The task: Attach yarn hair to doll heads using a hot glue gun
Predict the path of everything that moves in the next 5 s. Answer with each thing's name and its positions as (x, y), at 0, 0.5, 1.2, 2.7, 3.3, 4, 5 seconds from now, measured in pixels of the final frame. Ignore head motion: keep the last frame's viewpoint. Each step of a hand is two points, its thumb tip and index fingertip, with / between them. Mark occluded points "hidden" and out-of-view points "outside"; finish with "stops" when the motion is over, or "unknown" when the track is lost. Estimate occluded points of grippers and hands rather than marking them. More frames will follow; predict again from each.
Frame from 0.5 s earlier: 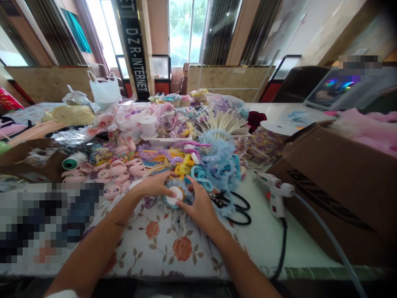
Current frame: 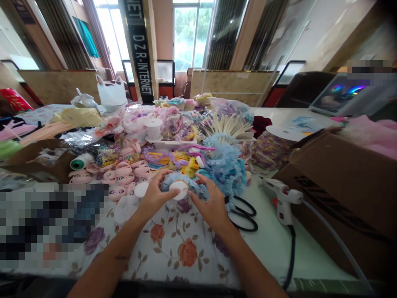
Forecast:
round white doll head base with light blue frilly yarn: (178, 189) (171, 191) (168, 188) (171, 188) (166, 191) stops
white hot glue gun: (283, 197) (283, 197) (283, 197) (283, 195) (207, 208) (198, 208) (200, 206)
left hand: (177, 190)/(172, 172) (173, 192)/(169, 176) (170, 188)/(163, 173) (170, 188)/(164, 184) (169, 189)/(165, 187) (170, 192)/(168, 190) (172, 191)/(168, 191)
right hand: (192, 192)/(196, 176) (198, 185)/(195, 174) (174, 199)/(175, 182) (274, 205)/(279, 212) (197, 223)/(194, 221) (190, 218)/(192, 227) (192, 218)/(196, 232)

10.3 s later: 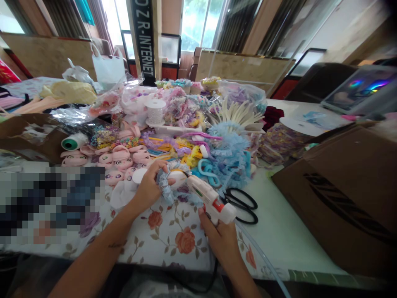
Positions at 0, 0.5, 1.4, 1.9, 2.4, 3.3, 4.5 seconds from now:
white hot glue gun: (211, 200) (225, 209) (290, 192) (295, 193) stops
left hand: (173, 179)/(166, 174) (170, 177)/(160, 168) (173, 179)/(166, 171) (165, 182)/(170, 168) (174, 177)/(170, 164) (178, 183)/(179, 177) (176, 180)/(177, 171)
right hand: (201, 209)/(203, 221) (221, 216)/(219, 220) (284, 208)/(296, 207) (160, 194)/(170, 181) (181, 178)/(180, 172) (187, 175)/(190, 177) (188, 170)/(190, 174)

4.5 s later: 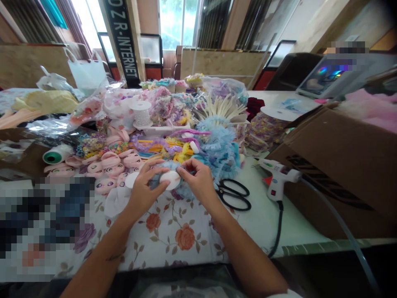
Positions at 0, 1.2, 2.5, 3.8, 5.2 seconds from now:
round white doll head base with light blue frilly yarn: (170, 178) (172, 173) (178, 184) (178, 184) (180, 179)
left hand: (169, 180)/(169, 170) (169, 175)/(157, 158) (166, 178)/(173, 178) (164, 177)/(172, 176) (166, 176)/(168, 178)
right hand: (179, 168)/(182, 171) (174, 175)/(173, 166) (178, 185)/(173, 173) (178, 184)/(174, 174) (181, 179)/(177, 169)

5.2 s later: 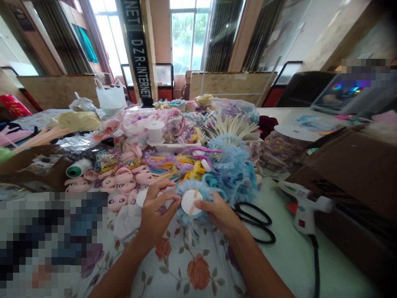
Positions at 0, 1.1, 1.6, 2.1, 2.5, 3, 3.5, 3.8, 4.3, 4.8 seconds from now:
round white doll head base with light blue frilly yarn: (192, 201) (188, 213) (188, 211) (189, 210) (190, 209) (191, 200) (188, 201) (188, 201) (189, 201) (190, 198)
left hand: (177, 198)/(180, 199) (178, 199)/(184, 202) (175, 198)/(182, 199) (172, 196)/(180, 196) (177, 198)/(183, 199) (175, 196)/(180, 196) (170, 194)/(177, 191) (173, 195)/(180, 194) stops
right hand: (193, 202)/(189, 190) (188, 217)/(185, 207) (189, 214)/(185, 201) (189, 212)/(185, 198) (189, 211)/(186, 198) (192, 202)/(188, 189) (189, 201)/(186, 188) (189, 204)/(186, 191) (190, 201)/(187, 189) (191, 199)/(188, 188)

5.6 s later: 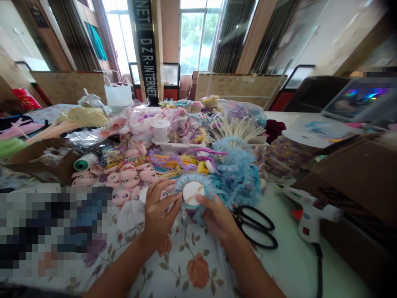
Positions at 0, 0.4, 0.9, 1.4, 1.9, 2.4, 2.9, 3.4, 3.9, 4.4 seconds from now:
round white doll head base with light blue frilly yarn: (194, 193) (191, 193) (188, 196) (188, 195) (188, 196) (185, 202) (182, 194) (185, 199) (168, 183) (182, 193)
left hand: (178, 195)/(184, 194) (173, 194)/(177, 187) (179, 204)/(181, 196) (177, 203)/(179, 193) (180, 201)/(178, 190) (183, 203)/(180, 179) (180, 197)/(173, 177) (182, 200)/(175, 178) (168, 190)/(158, 174) (175, 201)/(177, 187)
right hand: (196, 194)/(193, 181) (194, 195)/(192, 182) (187, 201)/(190, 189) (187, 201)/(189, 190) (187, 200)/(190, 189) (188, 202)/(193, 183) (192, 208)/(186, 204) (194, 195)/(194, 188) (191, 206)/(184, 190) (178, 211)/(174, 197)

